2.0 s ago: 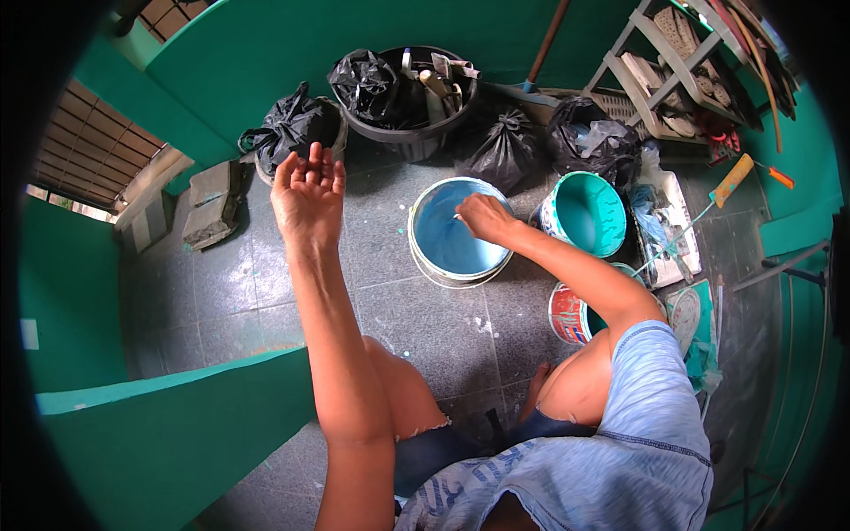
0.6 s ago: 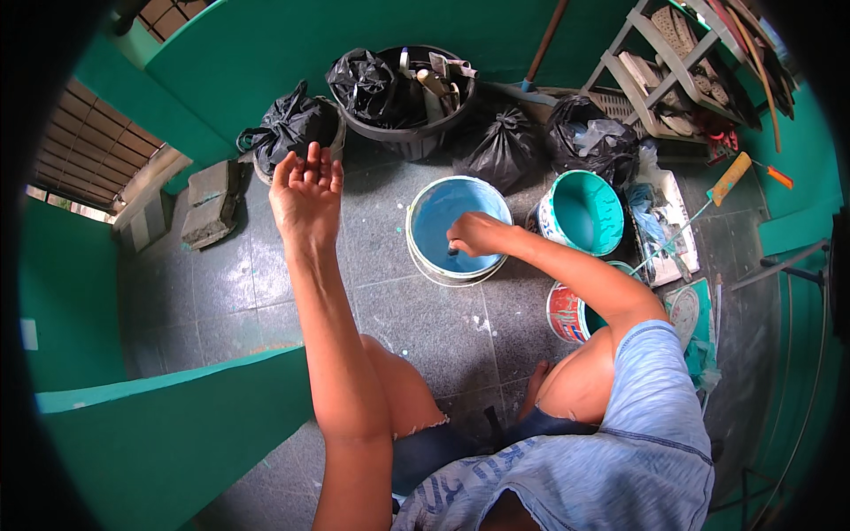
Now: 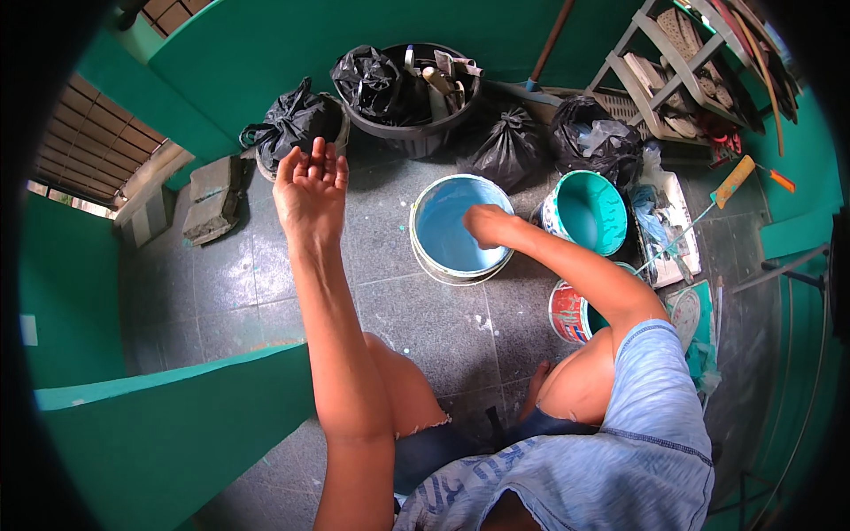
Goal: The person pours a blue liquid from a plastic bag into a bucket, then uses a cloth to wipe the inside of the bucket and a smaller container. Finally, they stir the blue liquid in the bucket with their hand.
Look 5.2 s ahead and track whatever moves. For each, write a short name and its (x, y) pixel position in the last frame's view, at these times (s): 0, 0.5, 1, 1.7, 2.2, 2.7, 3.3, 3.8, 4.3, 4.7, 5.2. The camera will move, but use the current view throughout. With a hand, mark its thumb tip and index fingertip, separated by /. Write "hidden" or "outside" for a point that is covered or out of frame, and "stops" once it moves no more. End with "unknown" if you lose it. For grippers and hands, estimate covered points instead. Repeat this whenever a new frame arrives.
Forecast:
small paintbrush: (451, 231) (448, 216) (452, 247) (449, 244) (475, 249) (458, 208) (477, 247) (445, 240) (455, 217) (483, 225) (462, 244)
right hand: (480, 235)/(484, 234) (462, 219)/(462, 218) (459, 243)/(461, 242) (455, 237)/(459, 237) (475, 239)/(480, 238) (464, 207)/(469, 210) (480, 240)/(481, 237) (449, 238)/(454, 238) (460, 218)/(467, 220) (488, 220)/(487, 219) (467, 243)/(472, 239)

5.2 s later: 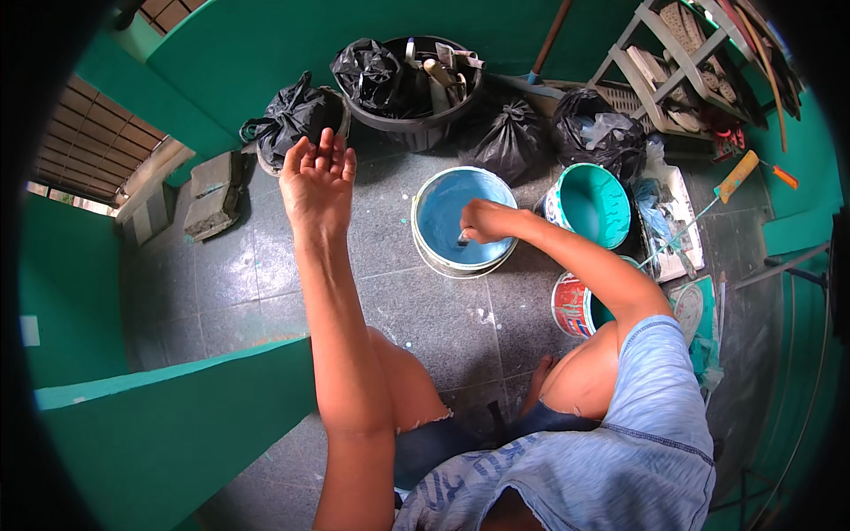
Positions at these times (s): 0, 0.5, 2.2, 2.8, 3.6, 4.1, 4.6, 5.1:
small paintbrush: (464, 238) (456, 200) (457, 243) (457, 241) (466, 212) (455, 232) (462, 196) (446, 234)
right hand: (469, 236)/(473, 233) (469, 205)/(472, 207) (463, 235)/(467, 234) (463, 233)/(467, 232) (473, 207)/(475, 206) (461, 233)/(466, 231) (472, 201)/(473, 201) (453, 233)/(459, 233)

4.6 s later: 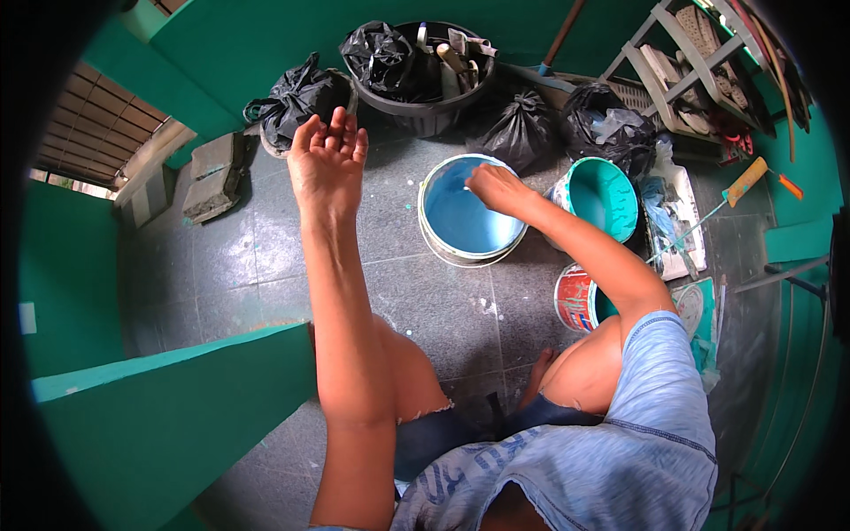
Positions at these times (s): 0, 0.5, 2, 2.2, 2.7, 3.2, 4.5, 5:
small paintbrush: (467, 185) (450, 223) (472, 195) (478, 230) (455, 203) (483, 207) (468, 200) (463, 204)
right hand: (478, 190)/(478, 190) (457, 222)/(464, 222) (481, 204)/(480, 200) (478, 227)/(479, 223) (462, 205)/(467, 206) (488, 203)/(486, 203) (470, 200)/(478, 205) (476, 202)/(482, 202)

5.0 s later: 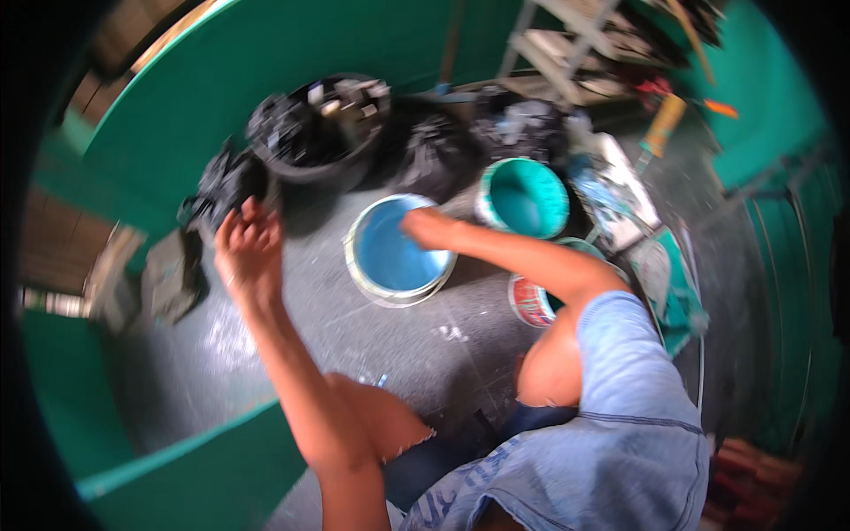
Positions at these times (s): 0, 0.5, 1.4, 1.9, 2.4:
left hand: (230, 213)/(245, 202) (230, 214)/(242, 207) (250, 198)/(257, 203) stops
right hand: (410, 237)/(416, 235) (399, 248)/(399, 244) (390, 249)/(396, 248) (399, 248)/(403, 248) (412, 253)/(415, 251)

